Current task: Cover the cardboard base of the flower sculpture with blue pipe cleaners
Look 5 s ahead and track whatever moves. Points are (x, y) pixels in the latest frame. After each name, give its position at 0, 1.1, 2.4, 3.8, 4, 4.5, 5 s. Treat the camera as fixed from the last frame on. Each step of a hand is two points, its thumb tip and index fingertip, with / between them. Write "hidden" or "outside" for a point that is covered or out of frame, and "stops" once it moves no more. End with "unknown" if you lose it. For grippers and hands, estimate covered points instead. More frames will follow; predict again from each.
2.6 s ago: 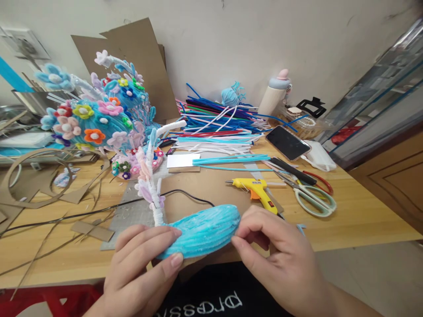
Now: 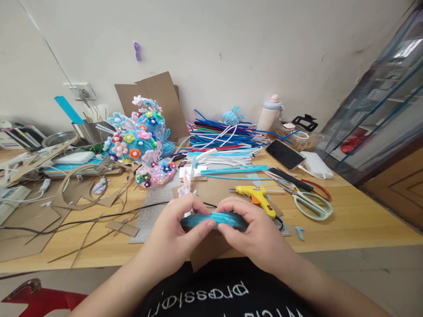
round blue sculpture base with white flower stem: (213, 222) (211, 217) (210, 214) stops
yellow hot glue gun: (256, 195) (258, 190) (278, 237) (270, 244) (270, 243) (273, 244) hidden
left hand: (214, 220)/(209, 216) (201, 218)/(207, 209) (188, 221)/(212, 225) (194, 219)/(195, 219) (194, 219)/(195, 219) (192, 219)/(195, 218) (200, 218)/(198, 212)
right hand: (219, 226)/(217, 221) (260, 196)/(261, 190) (262, 249)/(261, 255) (252, 257)/(252, 252) (256, 259)/(257, 256) (252, 252)/(257, 254) unknown

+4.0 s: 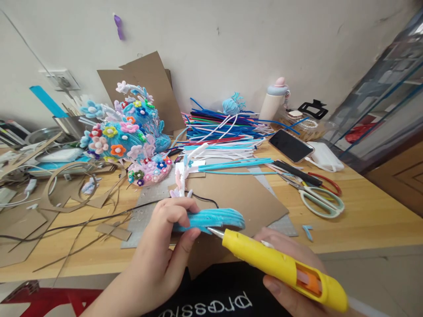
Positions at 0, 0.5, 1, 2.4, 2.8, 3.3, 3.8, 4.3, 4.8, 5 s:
round blue sculpture base with white flower stem: (208, 221) (208, 220) (207, 219) (207, 222) (207, 221) (208, 227) (211, 229) (211, 228) (213, 236) (216, 247)
yellow hot glue gun: (284, 269) (287, 267) hidden (332, 219) (260, 185) stops
left hand: (187, 228)/(187, 231) (185, 228)/(187, 229) (194, 226)/(191, 222) (194, 224)/(190, 225) (193, 226)/(189, 226) (197, 227)/(196, 233) (199, 234)/(203, 232) (204, 240)/(209, 222) (192, 244)/(198, 232) (208, 247)/(206, 246)
right hand: (265, 288)/(265, 278) (259, 274)/(264, 273) unknown

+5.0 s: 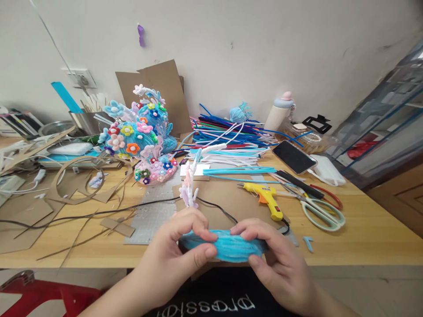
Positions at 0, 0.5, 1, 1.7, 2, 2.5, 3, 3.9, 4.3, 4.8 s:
round blue sculpture base with white flower stem: (223, 246) (235, 247) (225, 245) (227, 250) (232, 257) (233, 257) (231, 252) (232, 241) (230, 250) (228, 251)
left hand: (219, 244)/(214, 244) (242, 304)/(249, 244) (186, 260)/(220, 193) (173, 224)/(199, 190) (208, 264)/(209, 260) (219, 276)/(219, 270) (209, 304)/(208, 234) (210, 253)/(205, 225) (195, 250)/(204, 245) (195, 268)/(217, 254)
right hand: (248, 254)/(243, 240) (248, 254)/(241, 240) (250, 252)/(244, 239) (258, 258)/(251, 245) (276, 276)/(263, 261) (272, 274)/(261, 259) (270, 265)/(260, 252) (270, 251)/(250, 229) (270, 257)/(258, 244) (261, 258)/(249, 243)

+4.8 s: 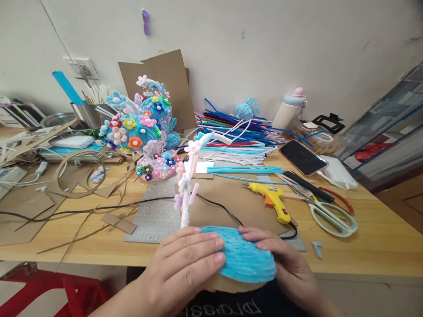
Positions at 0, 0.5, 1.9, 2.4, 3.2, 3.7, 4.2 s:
round blue sculpture base with white flower stem: (235, 256) (230, 251) (276, 169) (265, 158) (268, 170) (237, 200) (220, 194)
left hand: (199, 273)/(223, 260) (199, 269)/(226, 260) (263, 235)/(259, 189) (251, 191)/(256, 170) (246, 199)/(246, 185) (204, 181)/(203, 175) unknown
right hand: (270, 264)/(257, 249) (266, 263)/(251, 245) (288, 181)/(272, 174) (287, 172)/(272, 165) (300, 180)/(284, 172) (277, 222)/(270, 206) (215, 215)/(213, 205)

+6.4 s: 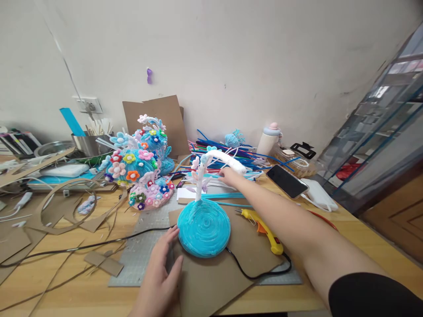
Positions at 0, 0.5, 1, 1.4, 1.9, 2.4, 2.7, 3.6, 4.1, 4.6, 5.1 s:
small bunch of blue pipe cleaners: hidden hidden (279, 233) (237, 276) (243, 286) (231, 283) (211, 247) (223, 256) (233, 272) (212, 271) (211, 273)
loose blue pipe cleaner: hidden hidden hidden hidden (235, 254) (244, 194) (272, 214) stops
left hand: (181, 255)/(179, 231) (182, 255)/(179, 232) (200, 268)/(202, 247) (240, 259)/(242, 269) (225, 251)/(229, 257) (193, 231)/(198, 235) (222, 249)/(223, 250) (224, 258)/(222, 261) outside/(207, 276) (222, 279)/(208, 275) (220, 276)/(209, 278)
right hand: (216, 177)/(216, 172) (223, 157)/(224, 151) (291, 242)/(292, 253) (246, 303)/(242, 309) (237, 265)/(236, 283) (250, 195)/(248, 188) (213, 248)/(208, 244) (224, 266)/(226, 274) (243, 259)/(247, 290) (217, 275)/(220, 299) (215, 275)/(220, 300)

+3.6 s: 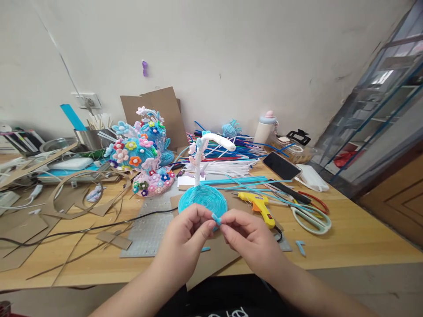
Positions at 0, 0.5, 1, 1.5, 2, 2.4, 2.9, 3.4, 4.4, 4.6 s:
small bunch of blue pipe cleaners: (216, 220) (222, 228) (207, 233) (207, 236) (219, 246) (205, 256) (211, 258) (213, 262) (215, 268) (216, 269)
left hand: (216, 221)/(215, 225) (193, 273)/(201, 233) (214, 235)/(204, 238) (214, 237)/(205, 241) (203, 255)/(218, 245) (204, 258)/(221, 255) (206, 253)/(205, 262) (205, 259)/(206, 273) (204, 270)/(205, 277) (206, 280)/(208, 285)
right hand: (216, 227)/(219, 234) (230, 216)/(233, 240) (211, 235)/(214, 254) (210, 237)/(214, 256) (211, 228)/(218, 248) (205, 255)/(212, 263) (211, 261)/(217, 262) (216, 264)/(220, 265) (217, 269)/(220, 281) (210, 263)/(219, 279)

